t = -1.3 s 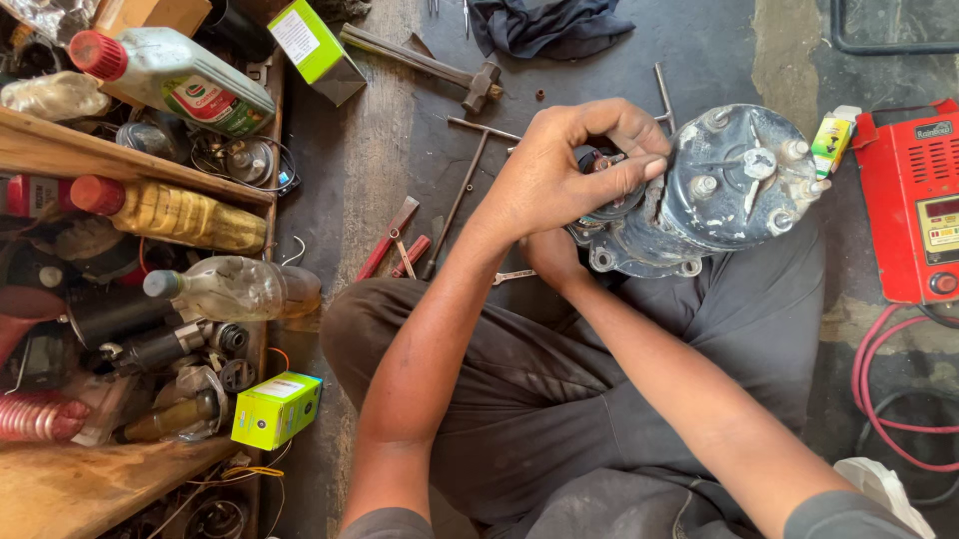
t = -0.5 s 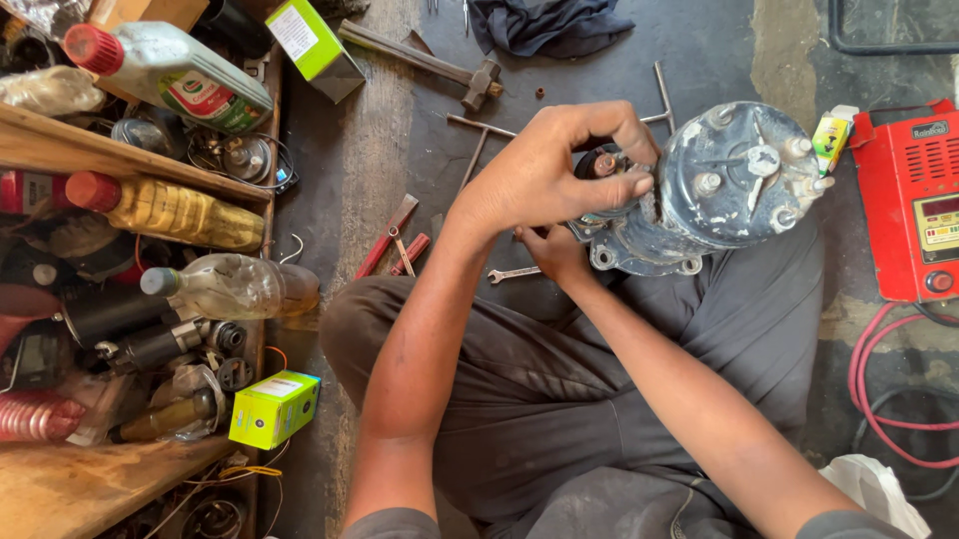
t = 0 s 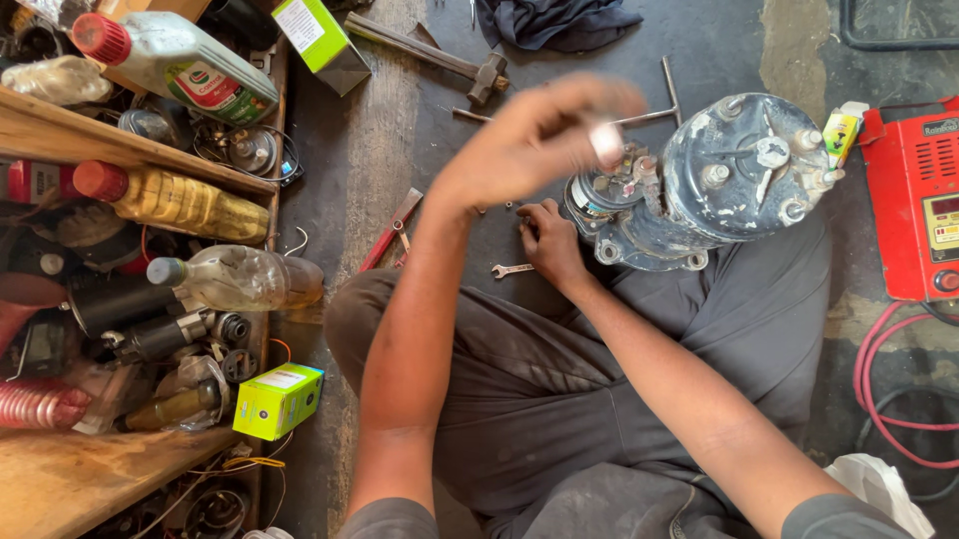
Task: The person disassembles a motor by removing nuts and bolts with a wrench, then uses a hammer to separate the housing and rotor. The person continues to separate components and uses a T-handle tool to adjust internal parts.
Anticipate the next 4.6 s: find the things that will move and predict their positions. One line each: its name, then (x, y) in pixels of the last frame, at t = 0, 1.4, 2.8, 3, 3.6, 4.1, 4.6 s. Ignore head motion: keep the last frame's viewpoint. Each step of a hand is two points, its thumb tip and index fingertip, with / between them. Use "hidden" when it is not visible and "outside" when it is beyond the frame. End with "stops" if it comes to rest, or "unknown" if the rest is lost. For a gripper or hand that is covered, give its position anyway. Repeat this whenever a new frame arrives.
blue-grey starter motor: (704, 183) (685, 167) (650, 202) (649, 200) (639, 205) stops
left hand: (609, 149)/(633, 108) (628, 220)/(621, 171) (604, 241)/(607, 155) (598, 235)/(607, 151) (600, 238)/(617, 155) stops
right hand: (523, 226)/(521, 215) (534, 110)/(536, 101) (620, 216)/(612, 180) (636, 211)/(615, 177) (637, 205)/(616, 181) (632, 205)/(616, 180) (617, 207)/(626, 178)

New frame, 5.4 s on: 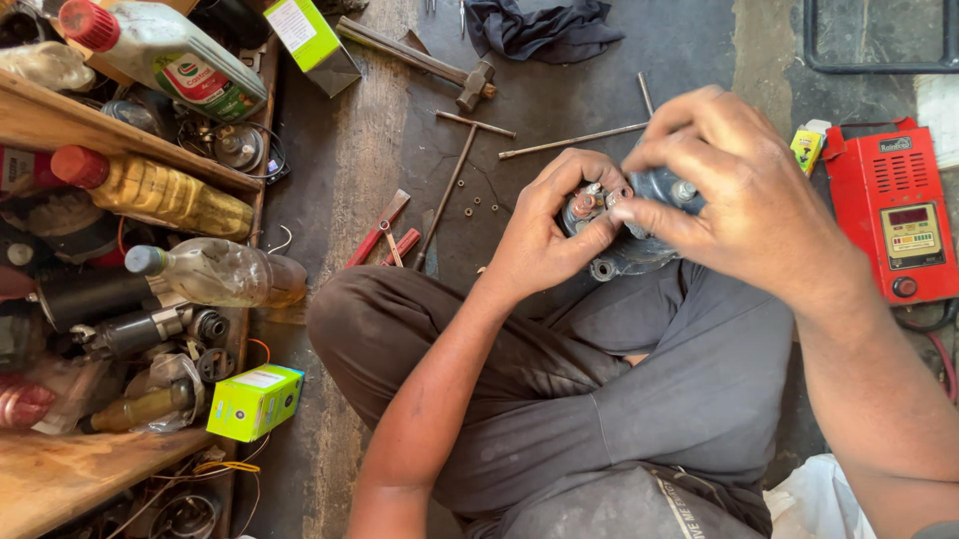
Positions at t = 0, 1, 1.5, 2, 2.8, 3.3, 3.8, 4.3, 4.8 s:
silver open-ended wrench: (497, 263) (497, 263) (497, 263) (546, 256) (704, 234) (666, 213) (664, 212) (695, 235) (777, 206)
blue-grey starter motor: (647, 213) (681, 186) (699, 178) (689, 182) (719, 176) (731, 158) stops
hex-head motor bolt: (685, 190) (685, 190) (685, 190) (685, 190) (685, 190) (708, 160) (710, 162) (714, 177) (705, 184)
left hand: (615, 219)/(614, 188) (624, 210)/(624, 185) (662, 274)/(632, 264) (643, 257)/(634, 143) (681, 180)/(733, 146) (657, 181)/(710, 139) (671, 193)/(722, 154) (690, 227)/(721, 150) (702, 238)/(731, 154)
right hand: (628, 213)/(641, 176) (546, 320)/(540, 322) (609, 246)/(588, 219) (555, 313)/(550, 296) (690, 226)/(722, 182) (643, 227)/(634, 225) (655, 206)/(641, 205) (676, 247)/(687, 242) (813, 228)/(840, 202)

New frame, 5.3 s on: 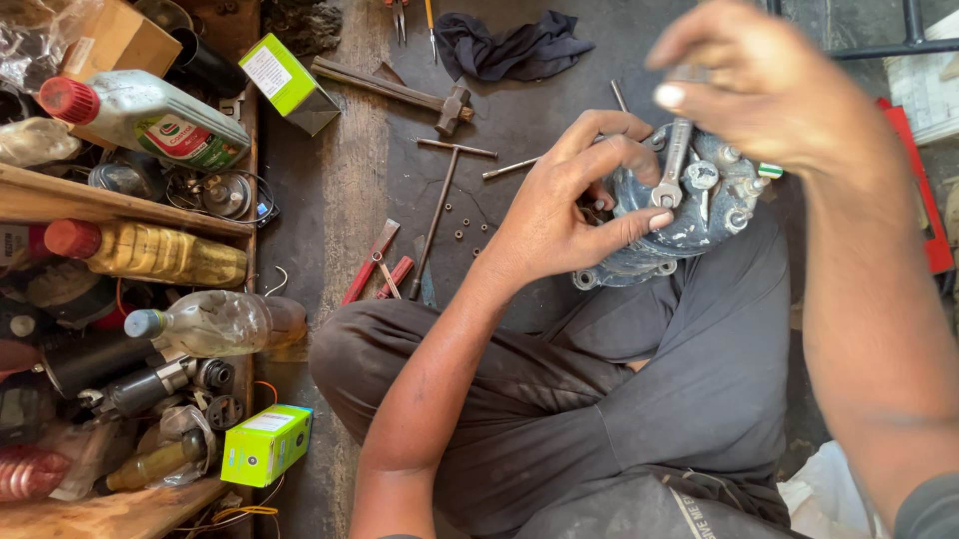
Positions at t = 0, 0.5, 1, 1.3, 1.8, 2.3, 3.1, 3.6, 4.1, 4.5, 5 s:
silver open-ended wrench: (679, 139) (664, 192) (648, 245) (696, 229) (791, 206) (836, 176) (775, 171) (762, 161) (745, 159) (747, 96) hidden
blue-grey starter motor: (670, 202) (637, 211) (637, 211) (662, 193) (669, 191) (672, 194) (661, 189) (667, 189) (667, 186) (661, 186) (656, 198)
left hand: (665, 226)/(643, 184) (535, 142)/(544, 126) (554, 152)/(572, 124) (640, 204)/(660, 172) (654, 205)/(665, 186) (662, 207)/(670, 181) (675, 189)/(640, 182) (681, 189)/(645, 192) (712, 238)/(694, 108) (708, 244)/(724, 127) (721, 244)/(682, 141)
right hand: (670, 104)/(670, 68) (530, 133)/(535, 102) (569, 304)/(571, 298) (700, 236)/(728, 232) (821, 189)/(804, 204) (838, 183)/(845, 167) (779, 175)/(775, 152) (778, 142)/(797, 165) (753, 132)/(775, 179) outside/(769, 16) (518, 92)/(543, 87)

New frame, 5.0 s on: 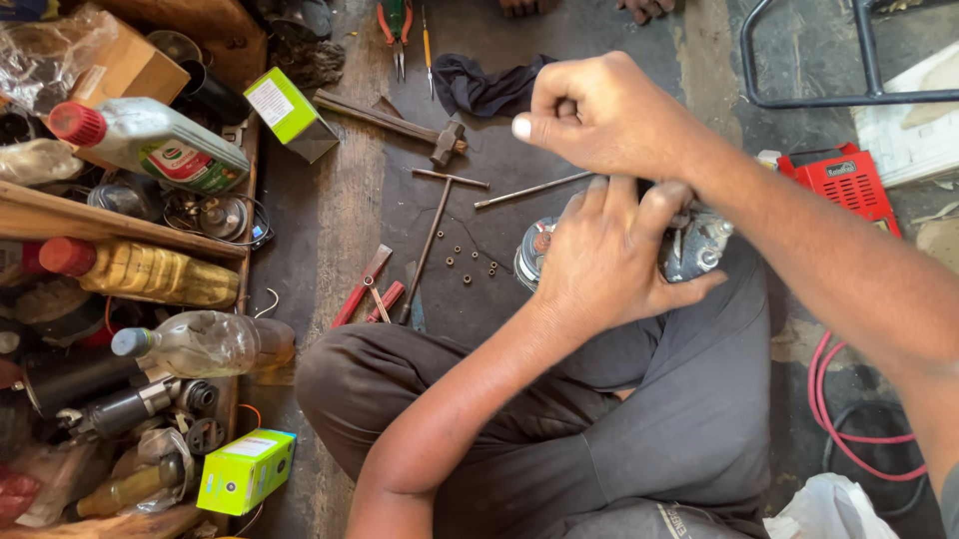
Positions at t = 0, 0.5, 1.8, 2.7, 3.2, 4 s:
silver open-ended wrench: hidden hidden (781, 208) (764, 203) (715, 140) (765, 233)
blue-grey starter motor: (652, 234) (668, 221) (670, 228) stops
left hand: (713, 279)/(676, 181) (529, 211)/(522, 205) (726, 260)/(713, 169) (706, 268)/(700, 172) (714, 271)/(719, 162) (710, 270)/(708, 174)
right hand: (524, 129)/(547, 126) (533, 198)/(539, 172) (904, 195)/(833, 201) (814, 202)/(794, 195) (722, 100)/(708, 95) (796, 247)/(806, 245)

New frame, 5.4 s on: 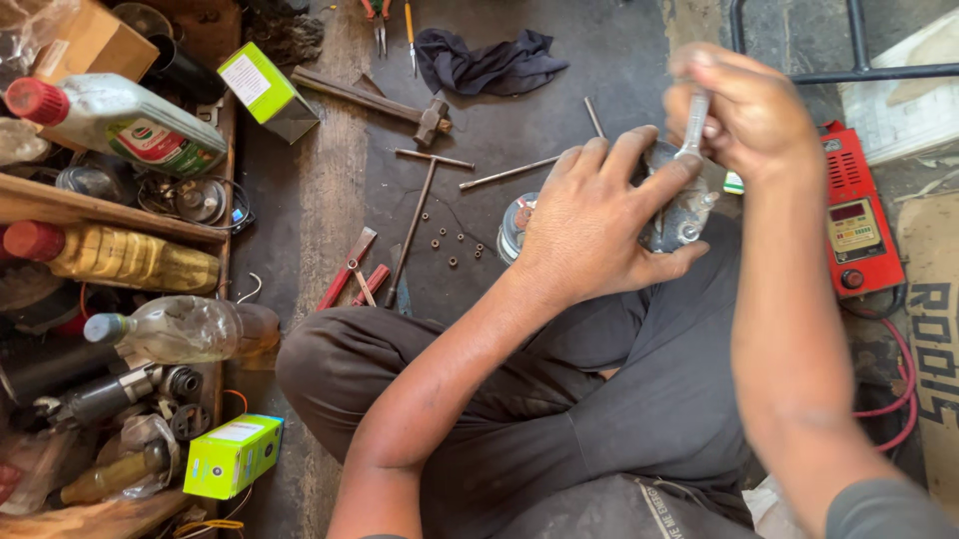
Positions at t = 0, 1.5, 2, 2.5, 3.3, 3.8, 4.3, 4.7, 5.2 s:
silver open-ended wrench: (697, 115) (700, 122) (758, 184) (753, 197) (739, 215) (667, 106) (761, 164) (729, 152) (724, 87)
left hand: (693, 253)/(693, 157) (686, 250)/(688, 142) (685, 252)/(687, 146) (689, 253)/(679, 142) (692, 249)/(678, 139) (691, 251)/(687, 130) (688, 249)/(680, 133) (686, 251)/(672, 117) (695, 251)/(669, 120)
right hand: (708, 62)/(685, 74) (706, 76)/(693, 75) (798, 186)/(810, 198) (786, 206)/(807, 219) (771, 229)/(788, 244) (651, 74)/(623, 68) (808, 159)/(824, 158) (766, 113)/(760, 105) (743, 15)/(732, 35)

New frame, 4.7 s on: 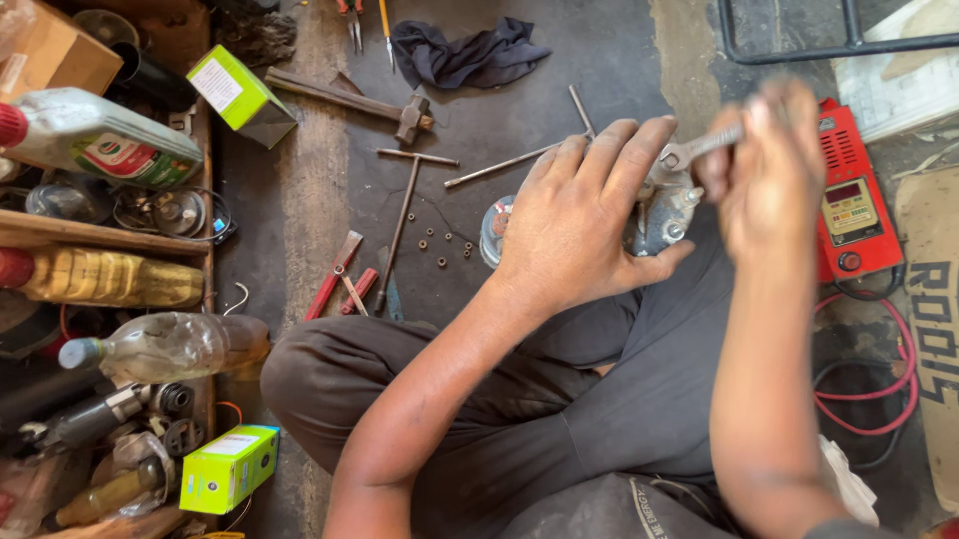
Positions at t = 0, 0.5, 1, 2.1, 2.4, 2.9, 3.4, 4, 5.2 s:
silver open-ended wrench: (719, 139) (712, 71) (746, 149) (746, 103) (757, 160) (717, 116) (600, 111) (849, 107) (749, 105)
blue-grey starter motor: (632, 210) (633, 202) (637, 208) (633, 202) (637, 206) (639, 212) (620, 213) (631, 200) (615, 221)
left hand: (676, 247)/(656, 108) (685, 248)/(653, 111) (687, 246)/(649, 116) (689, 233)/(648, 120) (687, 246)/(653, 134) (691, 248)/(643, 94) (608, 189)/(526, 116) (667, 236)/(632, 91) (676, 154)/(679, 140)
right hand: (757, 98)/(751, 88) outside/(719, 14) (815, 122)/(813, 132) (770, 91)/(816, 62) (757, 169)/(827, 154) (739, 72)/(752, 48) (593, 161)/(569, 121) (881, 94)/(872, 75) (838, 85)/(821, 72)

